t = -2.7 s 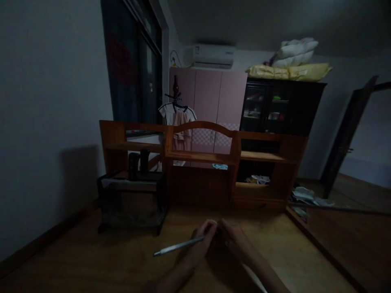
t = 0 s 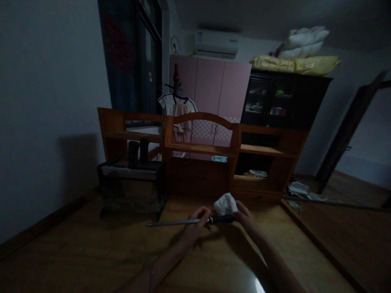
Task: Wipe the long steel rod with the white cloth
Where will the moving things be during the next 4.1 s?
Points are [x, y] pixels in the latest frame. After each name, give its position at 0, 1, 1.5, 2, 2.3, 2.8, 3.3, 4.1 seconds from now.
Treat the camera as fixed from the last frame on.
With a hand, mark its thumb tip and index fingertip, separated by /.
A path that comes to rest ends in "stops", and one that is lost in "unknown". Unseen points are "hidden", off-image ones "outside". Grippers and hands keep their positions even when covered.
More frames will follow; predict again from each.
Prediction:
steel honing rod with black handle: [191, 221] [186, 223] [189, 226] [187, 226] [187, 227] [189, 228] [189, 234] [189, 229]
white cloth: [226, 205] [234, 211] [229, 216] [233, 214] [225, 212] [228, 215] [219, 217] [213, 211]
right hand: [233, 211]/[231, 207] [233, 209]/[229, 209] [229, 210]/[221, 208] [233, 207]/[229, 209] [229, 204]/[221, 212] [229, 206]/[227, 214] [220, 210]/[215, 214] [216, 216]/[212, 216]

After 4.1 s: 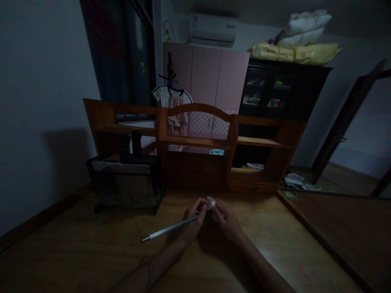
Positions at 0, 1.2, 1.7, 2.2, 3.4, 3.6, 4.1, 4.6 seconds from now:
white cloth: [211, 203] [231, 194] [214, 211] [217, 208] [212, 209] [208, 209] [208, 210] [215, 209]
left hand: [207, 206]/[209, 207] [209, 208]/[208, 211] [212, 210]/[213, 212] [213, 213]/[217, 212] [203, 205]/[202, 194] stops
right hand: [214, 209]/[209, 208] [234, 196]/[232, 200] [213, 210]/[211, 216] [218, 207]/[217, 214] [220, 213]/[210, 207] [215, 216]/[203, 206] [216, 214]/[206, 205] [219, 213]/[212, 205]

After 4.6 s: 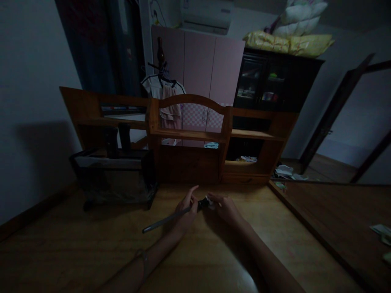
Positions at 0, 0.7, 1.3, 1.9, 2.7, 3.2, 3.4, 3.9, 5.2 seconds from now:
steel honing rod with black handle: [180, 214] [182, 213] [177, 208] [174, 206] [181, 204] [182, 206] [180, 206] [182, 207] [179, 206]
white cloth: [210, 201] [211, 200] [210, 192] [211, 192] [226, 187] [203, 195] [202, 197] [216, 188] [199, 198]
left hand: [196, 197]/[197, 187] [203, 199]/[200, 192] [196, 194]/[198, 194] [193, 193]/[197, 194] [195, 191]/[200, 192] [198, 196]/[202, 195] [196, 195]/[201, 193] [200, 196]/[200, 190] [196, 196]/[196, 189]
right hand: [214, 204]/[206, 197] [216, 201]/[209, 194] [219, 200]/[211, 187] [217, 201]/[207, 191] [230, 189]/[226, 190] [208, 202]/[199, 194] [207, 204]/[198, 196] [222, 194]/[217, 185] [206, 205]/[198, 196]

